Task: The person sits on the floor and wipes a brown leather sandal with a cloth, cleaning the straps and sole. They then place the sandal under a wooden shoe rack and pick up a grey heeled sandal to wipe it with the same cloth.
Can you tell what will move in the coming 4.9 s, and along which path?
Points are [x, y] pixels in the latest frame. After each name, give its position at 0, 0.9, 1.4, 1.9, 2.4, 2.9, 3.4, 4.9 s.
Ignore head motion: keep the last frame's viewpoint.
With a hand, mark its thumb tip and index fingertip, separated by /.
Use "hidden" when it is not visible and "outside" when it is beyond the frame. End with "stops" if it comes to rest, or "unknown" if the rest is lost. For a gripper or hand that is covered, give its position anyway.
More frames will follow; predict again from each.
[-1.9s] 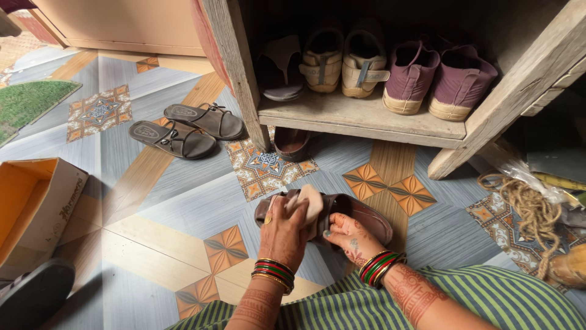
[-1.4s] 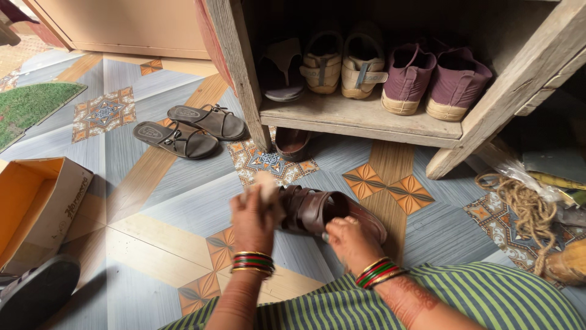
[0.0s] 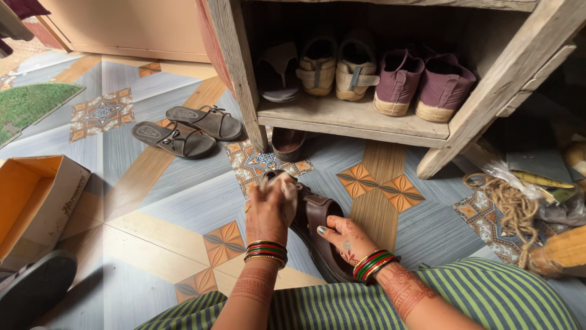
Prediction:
brown leather sandal: [316, 225] [327, 203] [318, 231] [318, 215] [320, 218] [321, 225] [319, 223] [318, 219]
beige cloth: [284, 188] [320, 244] [333, 198] [336, 221] [325, 211] [321, 203] [314, 186] [319, 174]
left hand: [273, 204]/[275, 181] [307, 231]/[305, 222] [323, 225]/[315, 187] [330, 265]/[291, 215] [328, 287]/[292, 216] [299, 248]/[301, 213] [308, 260]/[300, 216] [324, 281]/[297, 217]
right hand: [320, 230]/[313, 227] [331, 221]/[328, 213] [336, 210]/[337, 184] [343, 246]/[341, 216] [343, 227]/[330, 207] [342, 218]/[331, 204] [322, 209]/[308, 186] [337, 187]/[326, 171]

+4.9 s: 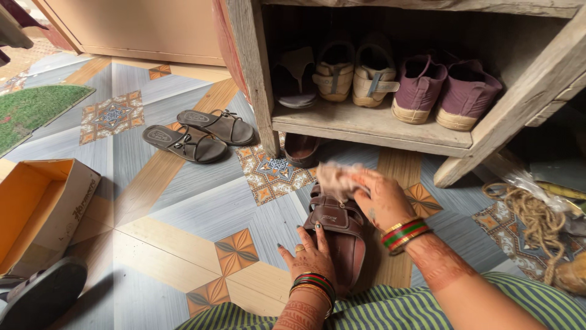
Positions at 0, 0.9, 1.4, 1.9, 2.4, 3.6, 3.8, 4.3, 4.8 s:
brown leather sandal: [336, 226] [335, 230] [339, 242] [336, 229] [336, 226] [339, 224] [339, 218] [340, 227] [341, 222]
beige cloth: [339, 181] [333, 174] [333, 206] [333, 221] [342, 228] [331, 198] [340, 226] [362, 214] [383, 239]
left hand: [343, 292]/[314, 224] [340, 293]/[315, 226] [325, 261]/[317, 236] [328, 274]/[316, 226] [337, 288]/[315, 228] [342, 285]/[320, 226] [332, 272]/[319, 225] [338, 280]/[317, 220] [358, 290]/[313, 223]
right hand: [357, 195]/[346, 177] [336, 189]/[331, 172] [342, 196]/[333, 188] [342, 216]/[337, 209] [357, 233]/[347, 230] [331, 222]/[336, 209] [342, 237]/[344, 234] [367, 230]/[362, 227] [386, 235]/[382, 228]

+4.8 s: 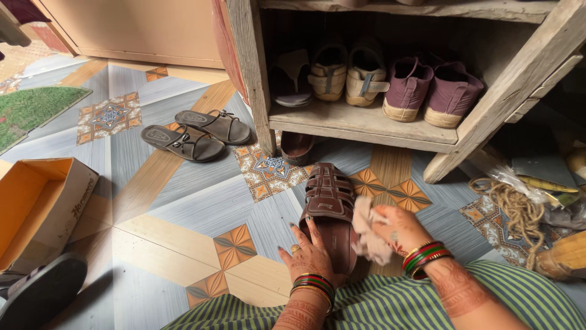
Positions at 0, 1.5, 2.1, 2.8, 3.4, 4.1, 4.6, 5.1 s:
brown leather sandal: [330, 215] [321, 204] [323, 207] [320, 204] [322, 206] [321, 203] [324, 205] [329, 202]
beige cloth: [369, 231] [308, 219] [328, 248] [328, 227] [340, 245] [358, 219] [370, 243] [395, 213]
left hand: [346, 279]/[304, 217] [338, 269]/[299, 226] [337, 268]/[299, 224] [341, 267]/[299, 225] [341, 267]/[299, 223] [342, 267]/[300, 223] [339, 268]/[300, 223] [362, 257]/[320, 216]
right hand: [372, 227]/[369, 221] [308, 219]/[318, 216] [343, 258]/[331, 254] [335, 233]/[324, 216] [341, 254]/[337, 255] [346, 236]/[340, 234] [337, 254]/[333, 244] [405, 195]/[396, 192]

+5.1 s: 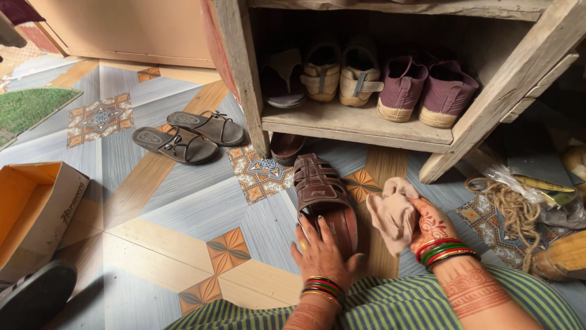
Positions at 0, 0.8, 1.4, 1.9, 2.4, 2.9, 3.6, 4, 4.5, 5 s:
brown leather sandal: [325, 204] [316, 210] [307, 227] [302, 225] [317, 225] [311, 232] [301, 231] [300, 229] [304, 230] [299, 232]
beige cloth: [393, 214] [365, 196] [316, 206] [317, 214] [367, 207] [362, 188] [323, 216] [344, 228] [342, 244] [331, 212]
left hand: [359, 260]/[316, 218] [317, 237]/[311, 227] [296, 253]/[294, 251] [291, 257]/[291, 245] [291, 276]/[298, 236] [312, 261]/[298, 232] [306, 225]/[312, 225] [298, 218]/[310, 221] stops
right hand: [403, 196]/[394, 192] [375, 197]/[373, 183] [334, 231]/[320, 217] [327, 239]/[317, 224] [368, 196]/[367, 187] [384, 179]/[378, 173] [333, 241]/[323, 222] [348, 228]/[339, 214] [347, 241]/[342, 225] [340, 235]/[328, 214]

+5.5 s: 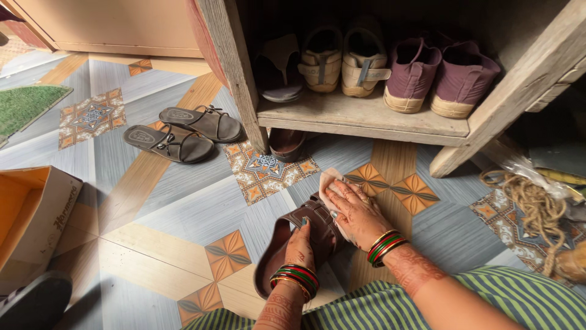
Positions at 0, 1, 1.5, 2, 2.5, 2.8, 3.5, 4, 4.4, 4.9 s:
brown leather sandal: [305, 235] [309, 226] [310, 232] [319, 224] [315, 218] [310, 215] [320, 226] [316, 218] [316, 225] [318, 224]
beige cloth: [333, 192] [358, 232] [316, 209] [322, 277] [327, 276] [330, 276] [337, 274] [340, 234] [348, 251] [351, 241]
left hand: [305, 220]/[318, 220] [319, 219]/[324, 221] [296, 239]/[289, 208] [301, 241]/[297, 209] [298, 247]/[296, 213] [299, 246]/[294, 209] [294, 232]/[295, 199] [326, 255]/[286, 216] [340, 283]/[290, 225] [325, 268]/[290, 209]
right hand: [339, 212]/[329, 188] [353, 219]/[354, 219] [326, 241]/[314, 214] [319, 266]/[308, 249] [294, 231]/[293, 206] [300, 240]/[295, 213] [348, 280]/[343, 282] [344, 242]/[342, 211] [345, 244]/[345, 220] [356, 231]/[355, 208]

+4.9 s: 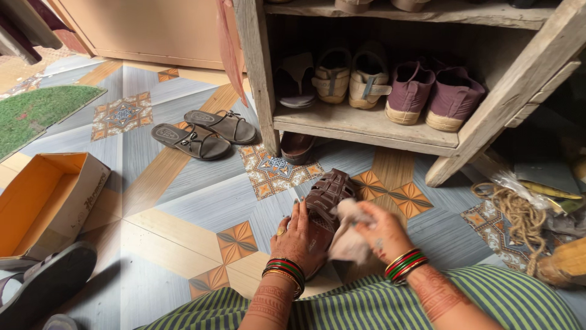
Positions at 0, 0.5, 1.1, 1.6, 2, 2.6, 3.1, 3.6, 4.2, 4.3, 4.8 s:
brown leather sandal: [322, 215] [323, 217] [322, 216] [327, 214] [341, 211] [336, 177] [340, 168] [342, 161] [340, 162] [340, 161] [330, 161]
beige cloth: [352, 234] [335, 217] [337, 228] [355, 232] [397, 215] [363, 206] [368, 194] [370, 192] [343, 203] [341, 202] [334, 195]
left hand: [326, 255]/[298, 200] [313, 257]/[296, 206] [311, 256]/[301, 204] [302, 262]/[287, 220] [337, 260]/[304, 234] [338, 217]/[313, 197] [341, 205]/[320, 206] [329, 180]/[316, 176] [301, 173]/[305, 158] [298, 173]/[301, 161] [293, 175]/[294, 165]
right hand: [356, 224]/[356, 205] [337, 245]/[332, 212] [343, 237]/[337, 210] [364, 231]/[357, 212] [404, 214]/[398, 195] [371, 203]/[368, 188] [375, 190]/[371, 177] [376, 189]/[373, 175] [341, 197]/[348, 165] [337, 196]/[343, 166] [333, 187]/[331, 172]

